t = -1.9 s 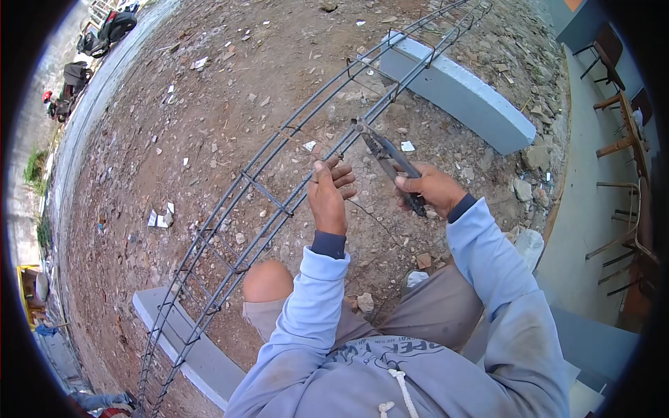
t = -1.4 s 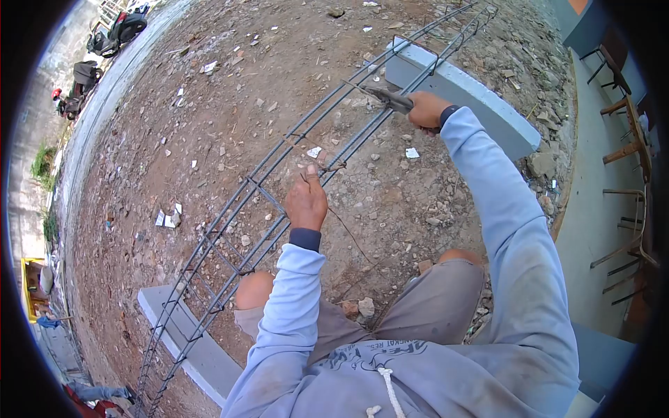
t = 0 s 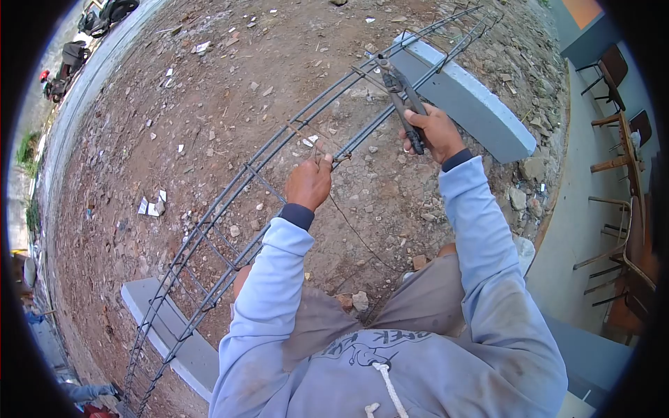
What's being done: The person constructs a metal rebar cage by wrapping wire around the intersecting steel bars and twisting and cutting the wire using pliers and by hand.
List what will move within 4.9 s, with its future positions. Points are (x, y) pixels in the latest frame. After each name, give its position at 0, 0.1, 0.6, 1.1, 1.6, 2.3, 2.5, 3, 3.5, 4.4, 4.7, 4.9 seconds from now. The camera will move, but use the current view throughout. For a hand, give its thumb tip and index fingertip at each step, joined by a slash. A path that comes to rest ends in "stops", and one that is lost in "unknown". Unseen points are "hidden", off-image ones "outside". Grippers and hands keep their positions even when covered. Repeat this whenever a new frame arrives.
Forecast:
dark metal pliers: (402, 99) (427, 85) (421, 113) (421, 150) stops
thin tie wire: (351, 228) (354, 227) (372, 211) (439, 168) (493, 136) (518, 159) (482, 149) (420, 131) (407, 114) (401, 113) (403, 108) (402, 102)
left hand: (328, 158)/(321, 171) (327, 154)/(321, 168) (318, 121)/(335, 146) (386, 97)/(403, 115) (437, 66)/(403, 93) (397, 90)/(389, 117) (396, 95)/(389, 117) (398, 95)/(390, 117) (394, 98)/(389, 110) (390, 98)/(390, 104) stops
right hand: (408, 113)/(407, 114) (427, 96)/(426, 97) (431, 129)/(430, 129) (439, 136)/(428, 125) (493, 135)/(487, 135) (518, 160)/(509, 155) (481, 150)/(472, 145) (421, 128)/(414, 123) (408, 117)/(401, 112) (403, 111)/(405, 116) (407, 108)/(404, 108) (405, 103)/(403, 105)

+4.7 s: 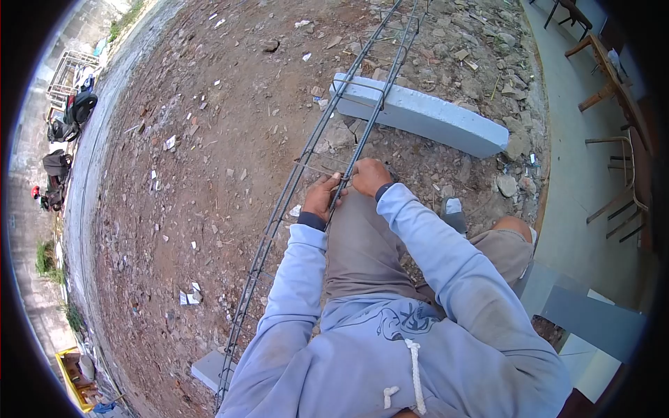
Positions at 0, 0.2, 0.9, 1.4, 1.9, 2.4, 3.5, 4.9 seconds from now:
thin tie wire: (353, 179) (351, 173) (350, 179) (349, 179) (349, 180) (352, 183) (342, 188) (346, 180)
left hand: (336, 173)/(341, 177) (338, 174)/(344, 179) (334, 174)/(341, 177) (326, 165)/(339, 178) (335, 171)/(341, 177) (347, 181)/(343, 177) (348, 199)/(348, 202) (336, 180)/(339, 179)
right hand: (357, 176)/(355, 174) (354, 172)/(355, 171) (348, 176)/(354, 179) (346, 180)/(352, 182) (346, 180)/(353, 179) (353, 182)/(352, 184) (346, 187)/(352, 184) (346, 183)/(354, 182)

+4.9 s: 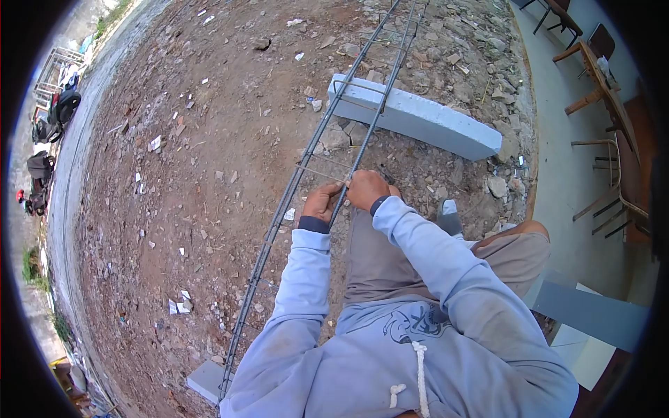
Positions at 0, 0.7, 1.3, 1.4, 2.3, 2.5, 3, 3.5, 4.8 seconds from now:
dark metal pliers: (405, 188) (405, 188) (405, 188) (405, 188) (405, 188) (405, 188) (405, 188) (399, 182) (378, 187)
left hand: (337, 183)/(340, 182) (337, 186)/(339, 185) (351, 202)/(353, 185) (350, 202)/(352, 184) (341, 182)/(349, 191) (342, 183)/(349, 193) (345, 180)/(349, 191) (344, 182)/(344, 195) (356, 195)/(363, 189)
right hand: (349, 187)/(356, 185) (347, 188)/(356, 187) (352, 203)/(357, 201) (352, 204)/(355, 202) (349, 197)/(351, 192) (349, 176)/(351, 172) (356, 199)/(354, 207) (398, 206)/(399, 201) (411, 210)/(397, 181)

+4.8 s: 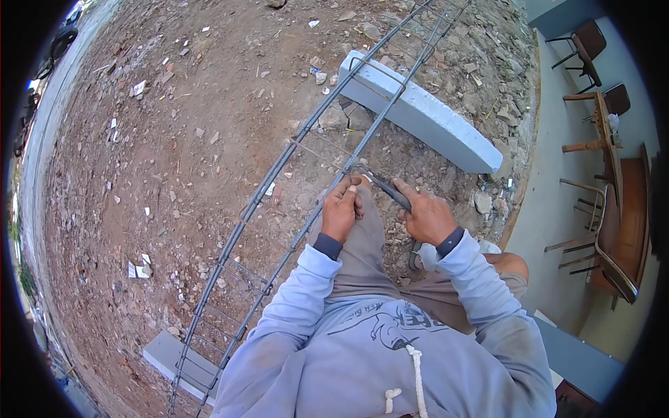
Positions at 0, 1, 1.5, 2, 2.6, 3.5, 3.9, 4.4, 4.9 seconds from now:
dark metal pliers: (389, 190) (383, 216) (389, 208) (388, 222) (394, 206) (392, 206) (386, 222) (376, 213) (367, 230)
left hand: (353, 188)/(360, 181) (355, 187)/(360, 191) (372, 175)/(377, 176) (360, 174)/(382, 181) (362, 168)/(380, 179) (369, 171)/(382, 183) (367, 175)/(377, 188) (357, 183)/(367, 190) (355, 195)/(362, 199)
right hand: (410, 216)/(401, 183) (384, 218)/(387, 238) (396, 243)/(416, 208) (398, 231)/(390, 249) (408, 229)/(418, 212) (405, 235)/(418, 214) (384, 241)/(388, 252) (377, 237)/(386, 230) (367, 236)/(360, 234)

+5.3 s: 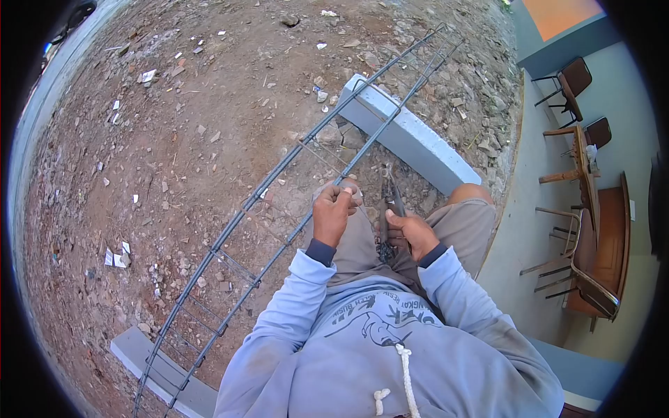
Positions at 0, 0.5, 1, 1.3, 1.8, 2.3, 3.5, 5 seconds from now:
dark metal pliers: (391, 206) (420, 117) (397, 130) (386, 138) (442, 120) (447, 135) stops
thin tie wire: (352, 194) (362, 182) (419, 191) (422, 190) (437, 179) (430, 140) (394, 139) (385, 128)
rectangular steel stirrup: (376, 99) (376, 99) (370, 105) (359, 116) (361, 108) stops
left hand: (348, 189)/(351, 194) (339, 160)/(343, 165) (365, 153)/(367, 159) (376, 149)/(376, 155) (375, 128)/(375, 132) (396, 113)/(395, 117) (382, 120)/(375, 129) (384, 120)/(380, 122)
right hand: (389, 211)/(382, 216) (416, 117)/(415, 120) (401, 140)/(399, 140) (399, 153)/(398, 153) (449, 131)/(452, 120) (465, 126)/(455, 124) (412, 139)/(408, 138) (389, 124)/(385, 124)

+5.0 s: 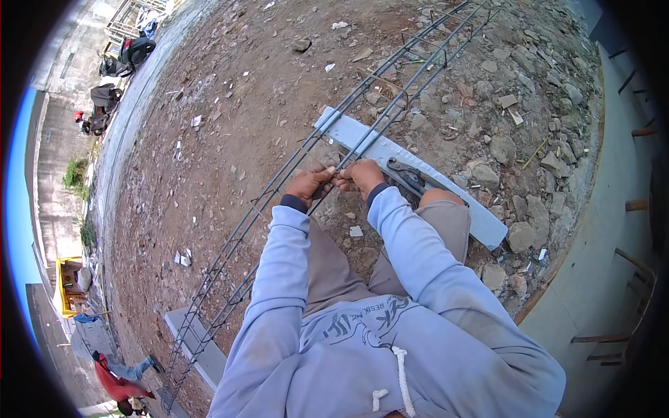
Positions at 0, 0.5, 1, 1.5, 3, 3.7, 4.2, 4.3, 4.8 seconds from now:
thin tie wire: (340, 175) (341, 176) (341, 172) (340, 169) (338, 159) (335, 168) (334, 178) stops
left hand: (331, 168)/(336, 168) (331, 168)/(335, 169) (331, 168)/(335, 168) (330, 168)/(334, 166) (326, 152)/(318, 149) (327, 171)/(324, 182) (332, 187)/(329, 196) (332, 188)/(328, 196) (323, 175)/(317, 186)
right hand: (342, 170)/(342, 169) (345, 180)/(347, 185) (349, 171)/(348, 171) (349, 171)/(350, 168) (341, 174)/(343, 172) stops

